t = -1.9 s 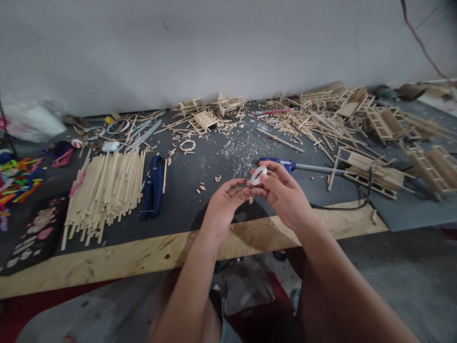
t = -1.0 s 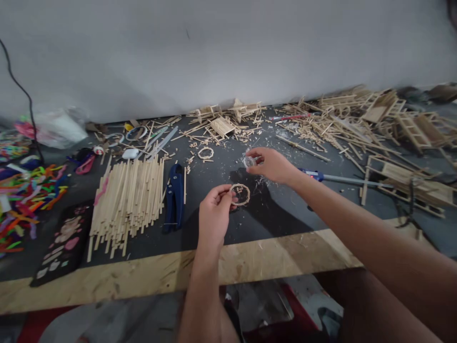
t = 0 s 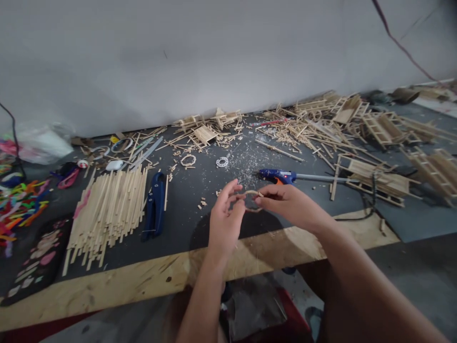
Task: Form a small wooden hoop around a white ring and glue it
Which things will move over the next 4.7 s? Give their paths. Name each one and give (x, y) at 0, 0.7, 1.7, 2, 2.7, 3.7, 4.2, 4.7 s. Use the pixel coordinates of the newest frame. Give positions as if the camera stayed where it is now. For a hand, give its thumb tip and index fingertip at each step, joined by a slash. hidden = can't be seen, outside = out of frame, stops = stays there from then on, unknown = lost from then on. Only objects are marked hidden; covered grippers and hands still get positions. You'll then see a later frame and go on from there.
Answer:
small wooden hoop: (251, 201) (238, 203) (249, 205) (246, 204) (229, 202) (232, 202) stops
blue hot glue gun: (280, 176) (281, 178) (278, 185) (275, 184) (287, 192) (286, 194) (286, 191) (286, 187)
left hand: (244, 198)/(239, 185) (235, 196)/(236, 195) (245, 198)/(247, 197) (243, 196)/(244, 195) (226, 193)/(227, 191) (230, 194)/(232, 191) stops
right hand: (256, 199)/(252, 205) (292, 188)/(297, 189) (261, 202)/(265, 197) (258, 197)/(262, 195) (271, 208)/(280, 214) (273, 211)/(281, 217) unknown

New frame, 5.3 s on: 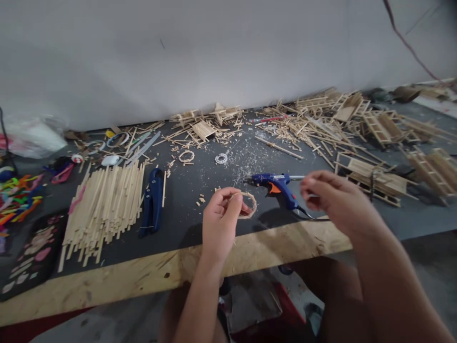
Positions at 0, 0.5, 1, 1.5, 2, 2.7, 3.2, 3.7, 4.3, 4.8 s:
small wooden hoop: (245, 205) (262, 211) (264, 210) (263, 206) (263, 206) (262, 204) (262, 206) (263, 210) (263, 211) (266, 208)
left hand: (241, 195)/(240, 194) (259, 201)/(258, 199) (262, 202)/(261, 197) (260, 201)/(260, 196) (260, 202)/(261, 196) (260, 201)/(260, 196) (257, 200)/(257, 193) (258, 204)/(257, 197) (259, 205)/(258, 199) (259, 205)/(257, 194)
right hand: (303, 183)/(303, 184) (274, 206)/(272, 208) (276, 207)/(273, 209) (273, 203)/(272, 199) (273, 204)/(271, 201) (274, 202)/(270, 198) (271, 200)/(267, 198) (270, 201)/(266, 200) (270, 202)/(266, 202) (274, 199)/(270, 198)

